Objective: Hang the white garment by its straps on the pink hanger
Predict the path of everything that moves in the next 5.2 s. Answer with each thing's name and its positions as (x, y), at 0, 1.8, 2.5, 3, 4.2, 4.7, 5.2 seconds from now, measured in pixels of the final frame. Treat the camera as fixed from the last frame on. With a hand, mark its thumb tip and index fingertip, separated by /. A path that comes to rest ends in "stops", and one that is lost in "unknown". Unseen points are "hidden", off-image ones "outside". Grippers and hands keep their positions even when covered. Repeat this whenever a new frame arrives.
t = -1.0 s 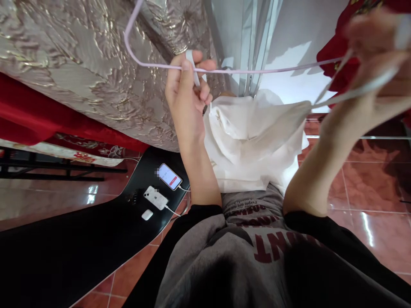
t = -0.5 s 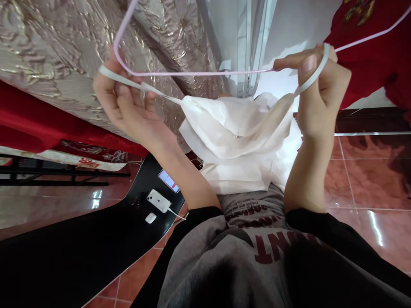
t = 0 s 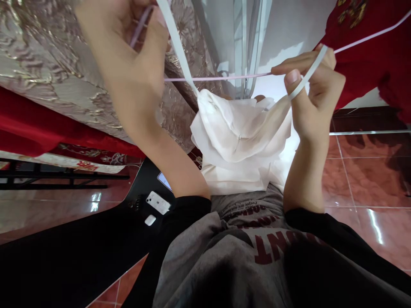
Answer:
pink hanger: (252, 75) (247, 68) (249, 74) (240, 72) (240, 77) (244, 77) (243, 77)
left hand: (149, 4)/outside (181, 69)/(199, 73) (51, 23)/outside (165, 62)/(183, 70) (163, 63)/(181, 76) (169, 66)/(182, 76) (174, 68)/(187, 78)
right hand: (293, 75)/(276, 74) (278, 60)/(264, 60) (265, 90)/(257, 75) (273, 88)/(267, 62) unknown

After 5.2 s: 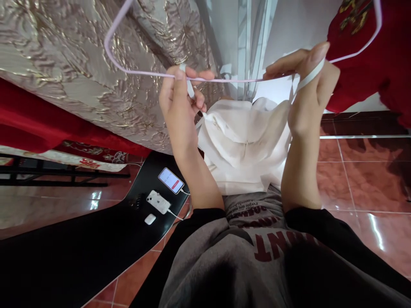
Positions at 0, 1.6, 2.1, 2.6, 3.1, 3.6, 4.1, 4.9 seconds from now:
pink hanger: (247, 80) (250, 77) (246, 78) (250, 68) (248, 75) (247, 77) (244, 75) (245, 80)
white garment with straps: (244, 144) (246, 141) (256, 142) (250, 143) (246, 142) (240, 145) (244, 143) (246, 143)
left hand: (181, 71)/(193, 80) (160, 65)/(176, 73) (158, 65)/(177, 77) (180, 70)/(194, 75) (148, 59)/(162, 51) (159, 73)/(153, 60) (178, 69)/(188, 69) (174, 67)/(185, 70)
right hand: (328, 48)/(271, 74) (290, 76)/(281, 84) unknown

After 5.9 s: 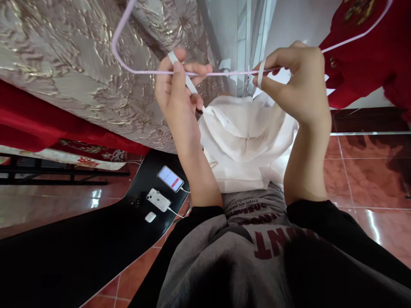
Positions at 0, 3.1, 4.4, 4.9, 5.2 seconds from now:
pink hanger: (244, 73) (249, 72) (247, 70) (247, 72) (253, 72)
white garment with straps: (247, 141) (244, 137) (246, 140) (252, 135) (255, 136)
left hand: (178, 63)/(187, 55) (73, 61)/(70, 18) (169, 60)/(181, 67) (173, 62)/(186, 69) (179, 65)/(192, 69)
right hand: (256, 80)/(255, 80) (263, 76)/(260, 75) (313, 70)/(304, 52) unknown

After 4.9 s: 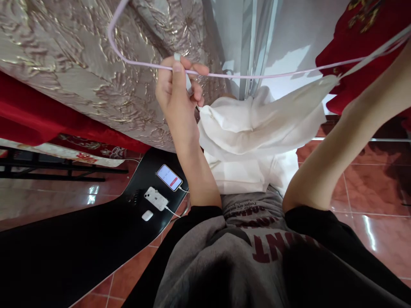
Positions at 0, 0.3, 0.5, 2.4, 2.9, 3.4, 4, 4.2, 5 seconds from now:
white garment with straps: (254, 139) (256, 140) (255, 143) (248, 142) (252, 141) (246, 143) (248, 140) (245, 142) (243, 143)
left hand: (178, 64)/(191, 71) (184, 67)/(196, 71) (188, 69)/(199, 72) (182, 63)/(182, 60) (182, 65)/(181, 54) (192, 76)/(193, 69) unknown

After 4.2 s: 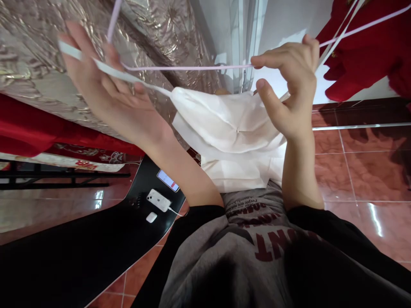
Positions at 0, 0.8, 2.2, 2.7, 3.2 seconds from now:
left hand: (77, 78)/(67, 45) (149, 61)/(166, 57) (150, 62)/(167, 62) (152, 62)/(171, 63) (157, 60)/(176, 63)
right hand: (265, 82)/(255, 68) (320, 65)/(349, 20) (354, 50)/(340, 61) unknown

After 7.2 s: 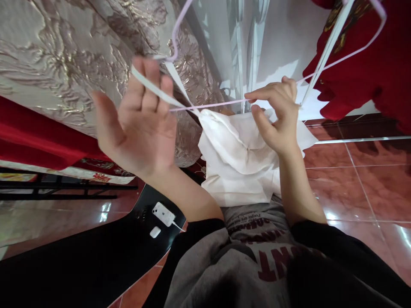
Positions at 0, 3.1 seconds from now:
left hand: (77, 95)/(140, 72) (158, 94)/(151, 80)

